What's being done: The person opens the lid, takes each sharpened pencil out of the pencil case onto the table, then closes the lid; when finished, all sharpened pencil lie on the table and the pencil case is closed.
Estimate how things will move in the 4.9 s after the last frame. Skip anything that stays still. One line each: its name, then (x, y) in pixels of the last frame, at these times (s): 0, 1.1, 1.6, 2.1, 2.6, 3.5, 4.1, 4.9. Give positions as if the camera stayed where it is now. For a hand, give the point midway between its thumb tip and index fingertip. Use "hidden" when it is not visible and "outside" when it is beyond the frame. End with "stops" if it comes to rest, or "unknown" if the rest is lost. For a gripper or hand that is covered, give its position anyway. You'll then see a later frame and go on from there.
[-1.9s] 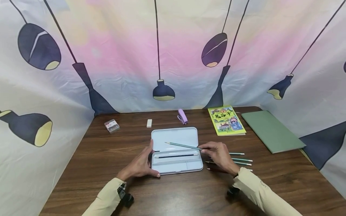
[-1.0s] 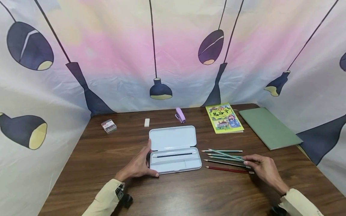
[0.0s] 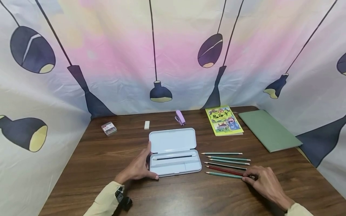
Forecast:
dark teal striped pencil: (175, 158) (175, 158) (175, 158) (176, 159) (176, 162) (183, 149) (220, 150) (227, 173)
right hand: (239, 179) (199, 153) (184, 160) (185, 161) (185, 161) (193, 151) (227, 154) (238, 177)

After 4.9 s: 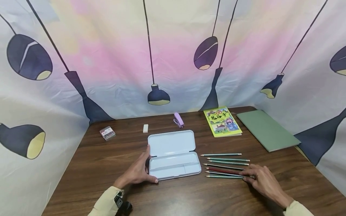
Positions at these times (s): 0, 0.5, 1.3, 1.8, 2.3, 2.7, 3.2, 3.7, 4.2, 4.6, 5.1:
dark striped pencil: hidden hidden hidden hidden hidden (174, 165) (174, 156) (184, 150) (211, 149) (231, 153) (227, 173)
right hand: (238, 177) (238, 176) (195, 154) (184, 163) (181, 164) (181, 165) (182, 158) (194, 153) (218, 153) (239, 158) (241, 175)

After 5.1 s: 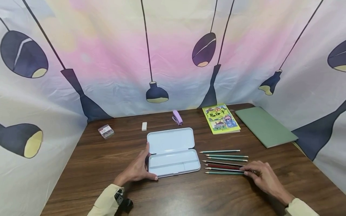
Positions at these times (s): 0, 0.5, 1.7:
light blue pencil case with hinged lid: (172, 152) (172, 152) (172, 159)
right hand: (239, 172) (237, 177) (180, 144)

